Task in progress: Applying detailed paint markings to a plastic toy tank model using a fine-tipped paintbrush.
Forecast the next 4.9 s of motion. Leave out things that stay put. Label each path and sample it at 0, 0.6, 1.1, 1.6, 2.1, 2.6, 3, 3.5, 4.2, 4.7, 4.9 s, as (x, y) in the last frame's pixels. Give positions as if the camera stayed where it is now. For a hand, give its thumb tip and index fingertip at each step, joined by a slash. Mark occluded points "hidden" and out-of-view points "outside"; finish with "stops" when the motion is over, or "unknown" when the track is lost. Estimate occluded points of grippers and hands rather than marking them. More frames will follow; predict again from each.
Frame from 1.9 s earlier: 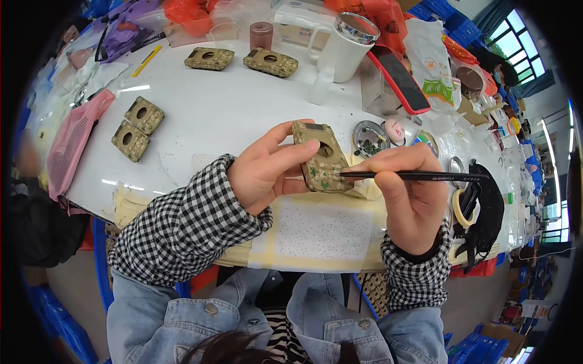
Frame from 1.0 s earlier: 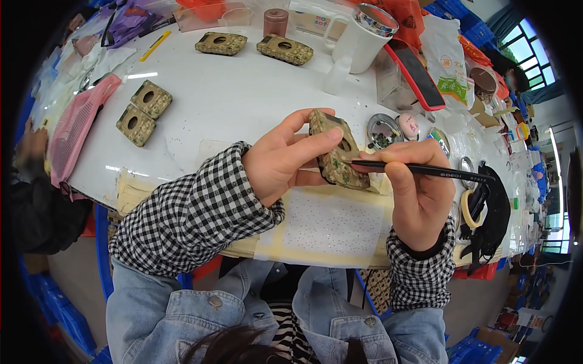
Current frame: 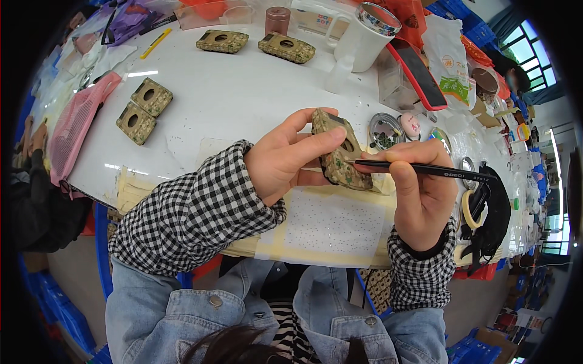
camouflage toy tank hull: (341, 150) (341, 151) (341, 151) (341, 151) (341, 151) (338, 153) (339, 153) (342, 155) (332, 150) (337, 160) (340, 164)
black fine-tipped tweezers: (421, 169) (421, 170) (421, 171) (420, 171) (449, 175) (403, 182) (403, 181) (433, 184) (404, 181) (457, 196) (426, 181)
small glue applicator needle: hidden hidden hidden hidden (385, 172) (385, 172) (385, 172) (385, 172) (380, 168) (412, 170) (384, 164)
right hand: (392, 165)/(393, 158) (393, 165)/(393, 158) (393, 168)/(393, 159) (396, 169)/(396, 158) (434, 169)/(435, 153) (376, 196)/(375, 145) (376, 196)/(376, 146) (411, 174)/(409, 158) (385, 173)/(395, 164) (420, 173)/(432, 163) (392, 165)/(398, 157)

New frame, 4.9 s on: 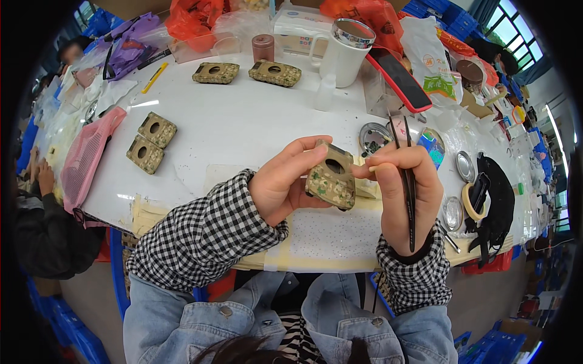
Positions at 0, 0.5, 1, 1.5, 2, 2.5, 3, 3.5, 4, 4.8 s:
camouflage toy tank hull: (332, 177) (335, 177) (335, 178) (331, 175) (328, 166) stops
black fine-tipped tweezers: (407, 180) (402, 184) (402, 184) (426, 194) (421, 214) (401, 215) (396, 213) stops
small glue applicator needle: (368, 170) (362, 174) (362, 172) (394, 178) (380, 183) stops
left hand: (319, 143)/(332, 144) (321, 144)/(332, 145) (324, 144)/(330, 146) (317, 144)/(330, 143) (307, 138)/(322, 136) stops
right hand: (374, 170)/(378, 162) (366, 172)/(372, 168) (365, 170)/(371, 167) (405, 175)/(409, 175) (408, 205)/(418, 177) (382, 219)/(383, 214) stops

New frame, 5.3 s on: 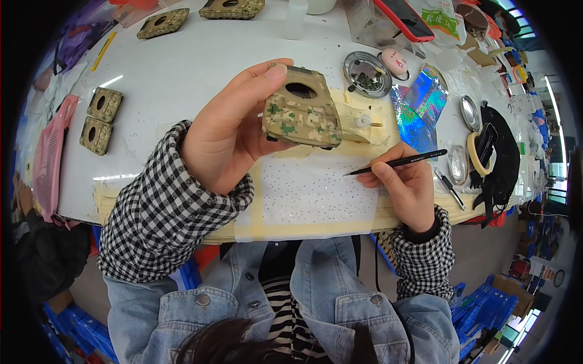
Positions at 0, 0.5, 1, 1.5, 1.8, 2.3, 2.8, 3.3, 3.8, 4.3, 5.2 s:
camouflage toy tank hull: (302, 106) (302, 106) (301, 106) (302, 106) (302, 106) (301, 107) (302, 105) (302, 106) (302, 105) (312, 142) (314, 153)
black fine-tipped tweezers: (396, 163) (396, 163) (397, 163) (396, 163) (396, 162) (397, 163) (397, 164) (397, 164) (402, 164) (444, 134) (421, 113)

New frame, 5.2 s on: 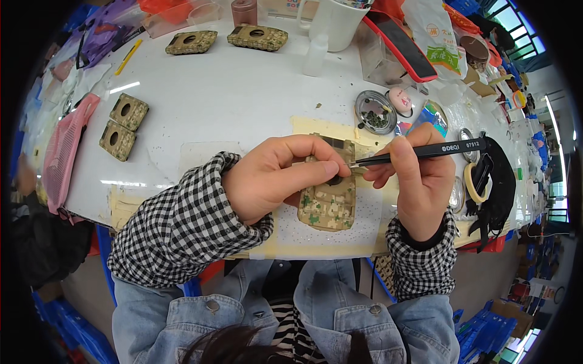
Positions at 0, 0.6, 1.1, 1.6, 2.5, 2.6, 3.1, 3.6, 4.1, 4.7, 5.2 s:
black fine-tipped tweezers: (419, 153) (413, 171) (423, 169) (413, 163) (410, 162) (410, 162) (426, 173) (414, 192) stops
left hand: (330, 164)/(340, 174) (330, 155)/(340, 174) (333, 167)/(340, 176) (335, 191)/(337, 190) (332, 190)/(334, 192) (332, 189)/(334, 191) (326, 172)/(336, 174) (324, 163)/(338, 160) stops
right hand: (395, 144)/(396, 151) (390, 177)/(392, 156) (404, 170)/(401, 155) (393, 166)/(386, 161) (389, 163)/(382, 161) (389, 163)/(383, 161) (411, 170)/(401, 163) (360, 198)/(370, 180) stops

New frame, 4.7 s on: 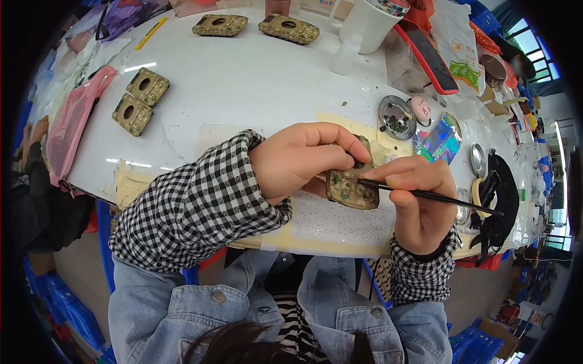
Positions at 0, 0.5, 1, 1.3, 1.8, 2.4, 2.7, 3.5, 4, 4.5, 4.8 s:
camouflage toy tank hull: (352, 174) (352, 175) (352, 175) (356, 173) (359, 154) stops
black fine-tipped tweezers: (431, 197) (431, 195) (435, 191) (437, 189) (449, 174) (443, 172) stops
left hand: (349, 161)/(362, 159) (350, 160)/(363, 159) (350, 160)/(364, 159) (352, 145)/(370, 147) (344, 120)/(361, 117) stops

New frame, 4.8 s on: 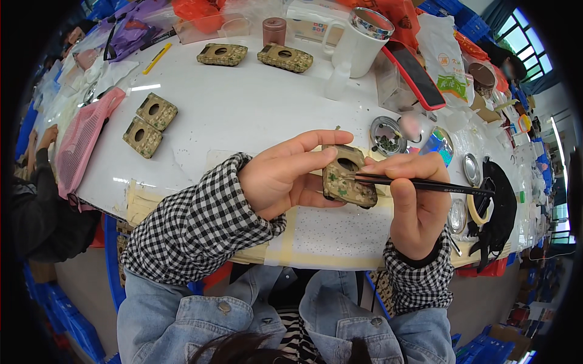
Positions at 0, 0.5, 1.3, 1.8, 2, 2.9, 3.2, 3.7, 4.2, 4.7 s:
camouflage toy tank hull: (349, 175) hidden hidden hidden hidden (345, 163) (332, 152) (340, 167) (346, 174) (347, 174)
black fine-tipped tweezers: (424, 185) (424, 184) (424, 185) (424, 186) (430, 187) (454, 194) (429, 195) (424, 198) (428, 191) (423, 190)

